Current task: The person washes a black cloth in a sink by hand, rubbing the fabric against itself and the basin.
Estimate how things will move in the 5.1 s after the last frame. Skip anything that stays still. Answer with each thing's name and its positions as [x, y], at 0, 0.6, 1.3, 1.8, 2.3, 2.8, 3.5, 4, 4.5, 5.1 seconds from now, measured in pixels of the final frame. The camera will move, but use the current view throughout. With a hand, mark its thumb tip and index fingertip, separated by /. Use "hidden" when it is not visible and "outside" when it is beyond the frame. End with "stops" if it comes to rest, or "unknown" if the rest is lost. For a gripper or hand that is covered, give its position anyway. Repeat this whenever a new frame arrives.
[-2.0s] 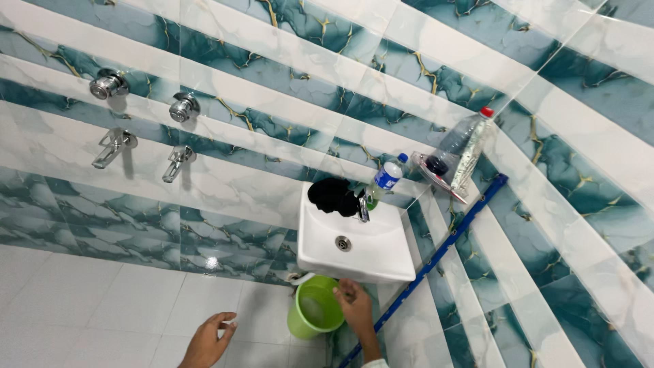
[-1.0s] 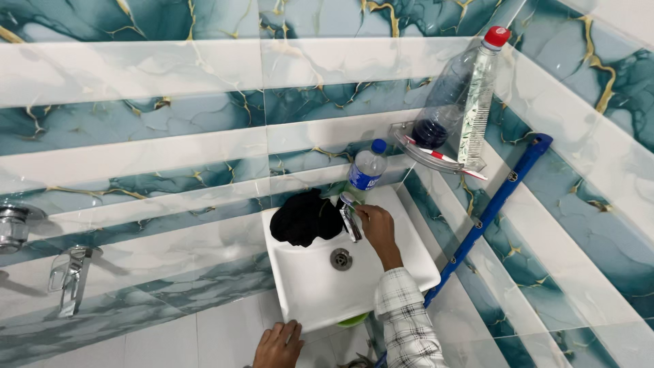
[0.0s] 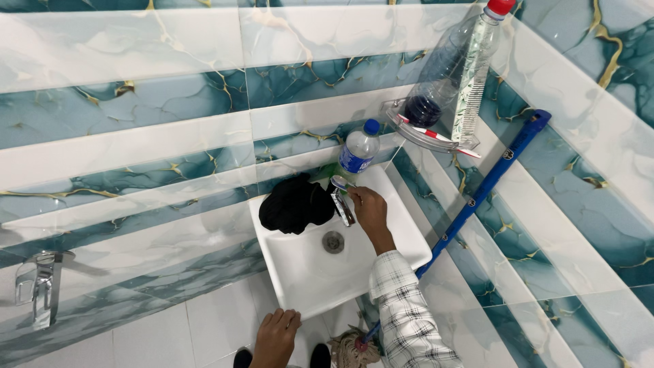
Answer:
black cloth: [295, 205] [283, 202] [344, 247] [323, 249] [299, 263] [377, 227] [366, 229] [312, 258] [323, 257] [346, 241]
right hand: [351, 193]/[351, 189] [296, 215]/[300, 196] [371, 241]/[370, 214] [316, 266]/[324, 231] [301, 277]/[302, 240] [364, 237]/[360, 217] [371, 242]/[357, 216] [322, 283]/[311, 247] [324, 272]/[319, 244] [338, 264]/[341, 233]

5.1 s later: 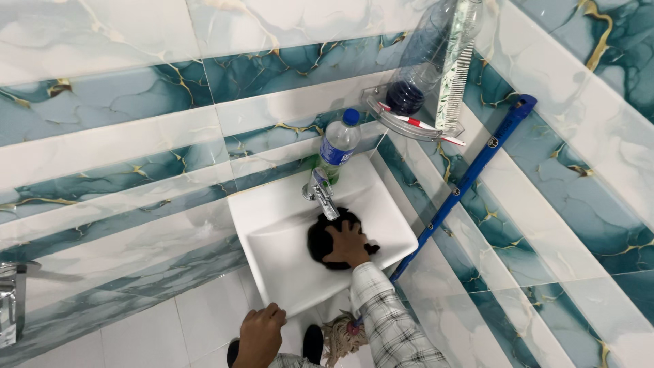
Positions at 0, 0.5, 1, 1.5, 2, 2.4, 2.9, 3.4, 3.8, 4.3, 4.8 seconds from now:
black cloth: [333, 238] [342, 231] [339, 233] [309, 248] [339, 236] [341, 225] [339, 232] [299, 256] [329, 240] [318, 242] [327, 250]
left hand: [281, 321]/[282, 320] [284, 323]/[285, 322] [286, 321]/[286, 322] [286, 320]/[286, 321] [287, 316]/[283, 306] [321, 310]/[319, 298] [319, 302]/[319, 286] [305, 294]/[306, 264] [311, 295]/[308, 276] [336, 285]/[331, 262] [316, 317]/[320, 289]
right hand: [327, 261]/[329, 230] [341, 252]/[337, 223] [349, 248]/[340, 221] [311, 270]/[313, 244] [330, 260]/[336, 234] [326, 249]/[340, 212] [329, 250]/[341, 214] [319, 282]/[311, 242] [337, 269]/[342, 262] [338, 288]/[333, 270] [329, 319]/[330, 291]

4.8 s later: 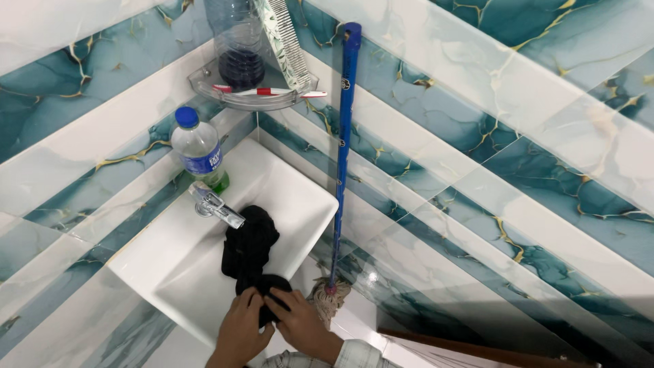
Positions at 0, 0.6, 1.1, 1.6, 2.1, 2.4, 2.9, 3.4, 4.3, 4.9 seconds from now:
black cloth: [250, 258] [260, 246] [238, 272] [222, 286] [221, 283] [210, 267] [221, 278] [220, 282] [221, 278] [213, 281]
left hand: [272, 325]/[263, 297] [298, 275]/[294, 249] [261, 330]/[251, 302] [216, 354]/[206, 312] [234, 329]/[197, 326] [185, 290]/[150, 283] [225, 318]/[192, 310] [239, 326]/[201, 322] [221, 314]/[185, 307] [236, 331]/[189, 319]
right hand: [281, 324]/[268, 299] [306, 278]/[307, 254] [273, 331]/[269, 310] [288, 292]/[290, 277] [276, 298]/[280, 275] stops

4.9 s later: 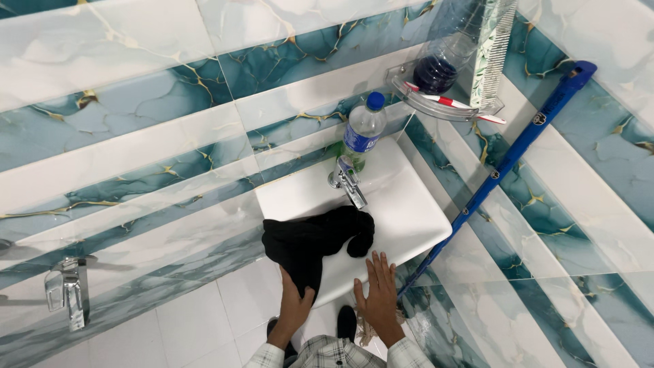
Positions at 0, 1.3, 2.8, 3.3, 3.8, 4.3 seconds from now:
black cloth: [311, 239] [319, 215] [308, 230] [313, 244] [338, 259] [347, 252]
left hand: [310, 289]/[281, 259] [299, 236]/[289, 212] [300, 259]/[281, 233] [300, 281]/[298, 281] [301, 295]/[297, 291] [327, 281]/[323, 274]
right hand: [357, 280]/[369, 261] [357, 278]/[370, 258] [357, 278]/[369, 258] [310, 292]/[317, 263] [385, 273]/[368, 257] [353, 289]/[346, 264]

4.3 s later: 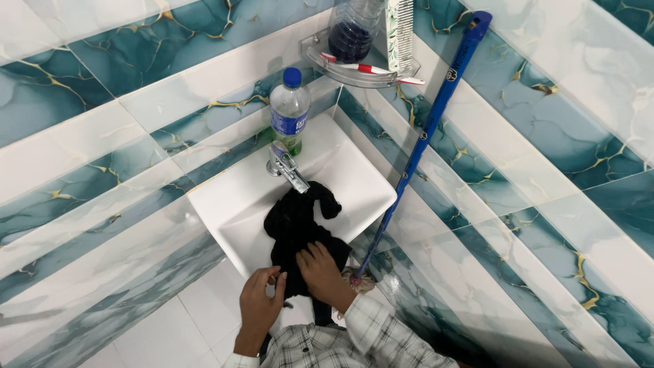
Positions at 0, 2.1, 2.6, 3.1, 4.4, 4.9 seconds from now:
black cloth: [301, 240] [319, 222] [311, 209] [327, 208] [322, 206] [314, 223]
right hand: [314, 276]/[302, 253] [347, 196]/[364, 169] [330, 171]/[344, 150] [344, 166]/[353, 147] [363, 202]/[379, 178] [327, 241]/[357, 231]

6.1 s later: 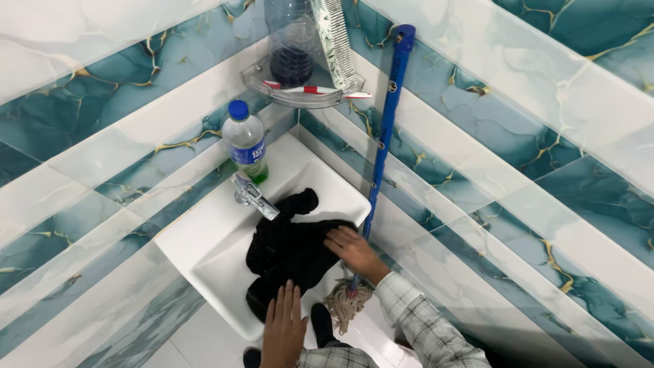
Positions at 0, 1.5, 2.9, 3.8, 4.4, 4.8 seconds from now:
black cloth: [291, 250] [262, 247] [236, 285] [223, 294] [219, 302] [210, 294]
left hand: [308, 319]/[294, 289] [289, 280]/[273, 262] [236, 351]/[235, 324] [206, 319]/[163, 322] [231, 341]/[188, 335] [177, 308]/[141, 308]
right hand: [336, 250]/[326, 239] [307, 230]/[294, 225] [253, 321]/[246, 314] outside/[219, 333] [234, 352]/[237, 296] [232, 359]/[235, 296]

